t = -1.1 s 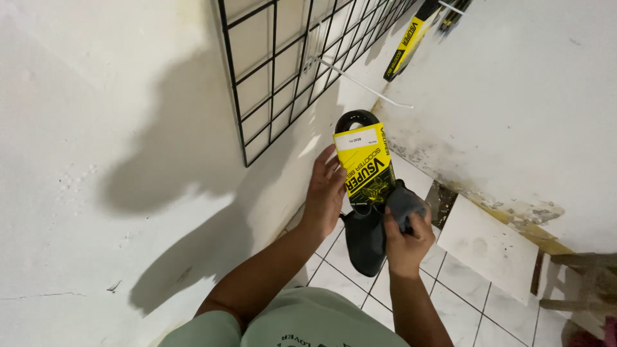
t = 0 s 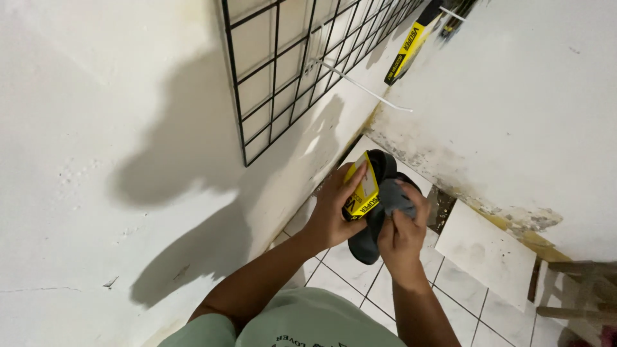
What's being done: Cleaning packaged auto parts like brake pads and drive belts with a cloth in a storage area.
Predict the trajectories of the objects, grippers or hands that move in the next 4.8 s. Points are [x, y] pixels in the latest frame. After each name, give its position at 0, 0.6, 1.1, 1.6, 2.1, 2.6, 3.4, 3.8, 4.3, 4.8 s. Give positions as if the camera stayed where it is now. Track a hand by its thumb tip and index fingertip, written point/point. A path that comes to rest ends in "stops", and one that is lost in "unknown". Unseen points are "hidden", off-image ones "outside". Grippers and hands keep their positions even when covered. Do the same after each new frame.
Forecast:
black drive belt in yellow sleeve: [364, 189] [371, 199] [367, 197] [365, 193] [353, 183] [356, 192] [357, 202] [364, 199] [369, 195] [363, 183]
dark grey cloth: [383, 214] [398, 210] [395, 211] [391, 212] [382, 212] [391, 211] [397, 202] [399, 208] [404, 210] [384, 225]
left hand: [366, 220]/[366, 162] [367, 233]/[374, 169] [364, 233]/[372, 168] [364, 227]/[372, 167] [354, 215]/[359, 158] [352, 219]/[365, 175] [348, 215]/[369, 188] [359, 213]/[376, 182] [367, 214]/[379, 174] [364, 218]/[369, 167]
right hand: [391, 204]/[381, 206] [414, 201]/[399, 209] [413, 206]/[395, 217] [411, 212]/[390, 210] [396, 207]/[382, 210] [413, 200]/[396, 206] [413, 191]/[401, 204] [419, 203]/[403, 208] [412, 208]/[402, 204] [391, 230]/[387, 216]

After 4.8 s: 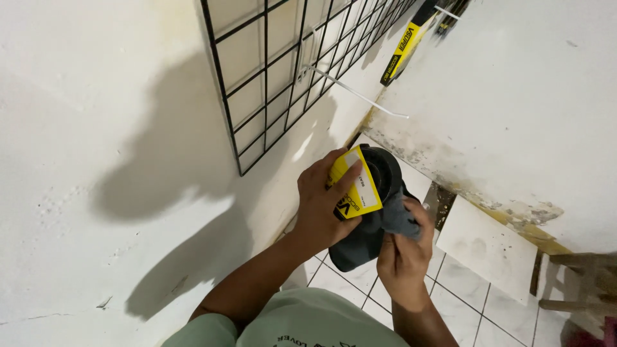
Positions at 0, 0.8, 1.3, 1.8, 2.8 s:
black drive belt in yellow sleeve: [359, 183] [360, 205] [354, 201] [358, 210] [348, 192]
dark grey cloth: [381, 225] [405, 229] [405, 230] [406, 235] [384, 222]
left hand: [361, 218]/[363, 167] [356, 204]/[375, 203] [348, 204]/[368, 198] [356, 209]/[377, 209] [318, 191]/[354, 199]
right hand: [388, 229]/[384, 216] [421, 230]/[412, 210] [424, 229]/[418, 226] [426, 238]/[407, 222] [416, 201]/[411, 186]

